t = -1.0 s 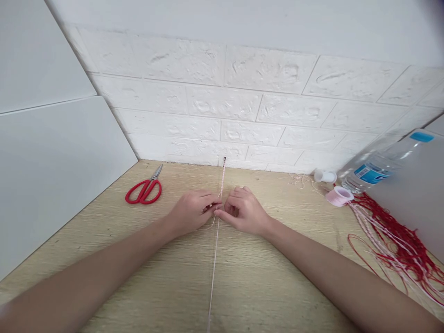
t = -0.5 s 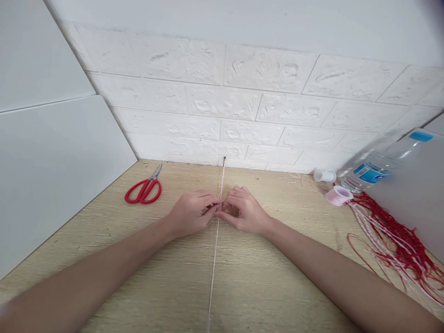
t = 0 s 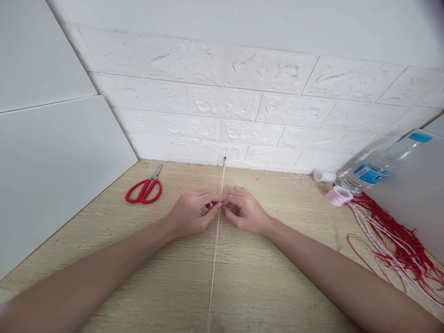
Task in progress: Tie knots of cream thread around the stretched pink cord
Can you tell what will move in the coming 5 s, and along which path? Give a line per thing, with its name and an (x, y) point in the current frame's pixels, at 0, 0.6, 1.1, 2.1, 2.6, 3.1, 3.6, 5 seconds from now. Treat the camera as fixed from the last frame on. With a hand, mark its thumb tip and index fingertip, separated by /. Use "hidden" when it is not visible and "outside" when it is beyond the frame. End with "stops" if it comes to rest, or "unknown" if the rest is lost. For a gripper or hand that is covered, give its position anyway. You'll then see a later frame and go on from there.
cream thread: (220, 205) (221, 206) (220, 206) (217, 211) (219, 209) (230, 199) (230, 202) (225, 203)
left hand: (218, 206)/(223, 205) (219, 206)/(220, 207) (218, 206)/(220, 207) (220, 205)/(219, 208) (219, 204)/(217, 208) (216, 196)/(202, 208) (217, 207)/(204, 211) (222, 211)/(204, 213)
right hand: (225, 209)/(224, 212) (224, 208)/(223, 212) (223, 207)/(224, 212) (220, 210)/(223, 211) (226, 206)/(226, 209) (238, 194)/(239, 200) (236, 191)/(246, 206) (235, 203)/(232, 200)

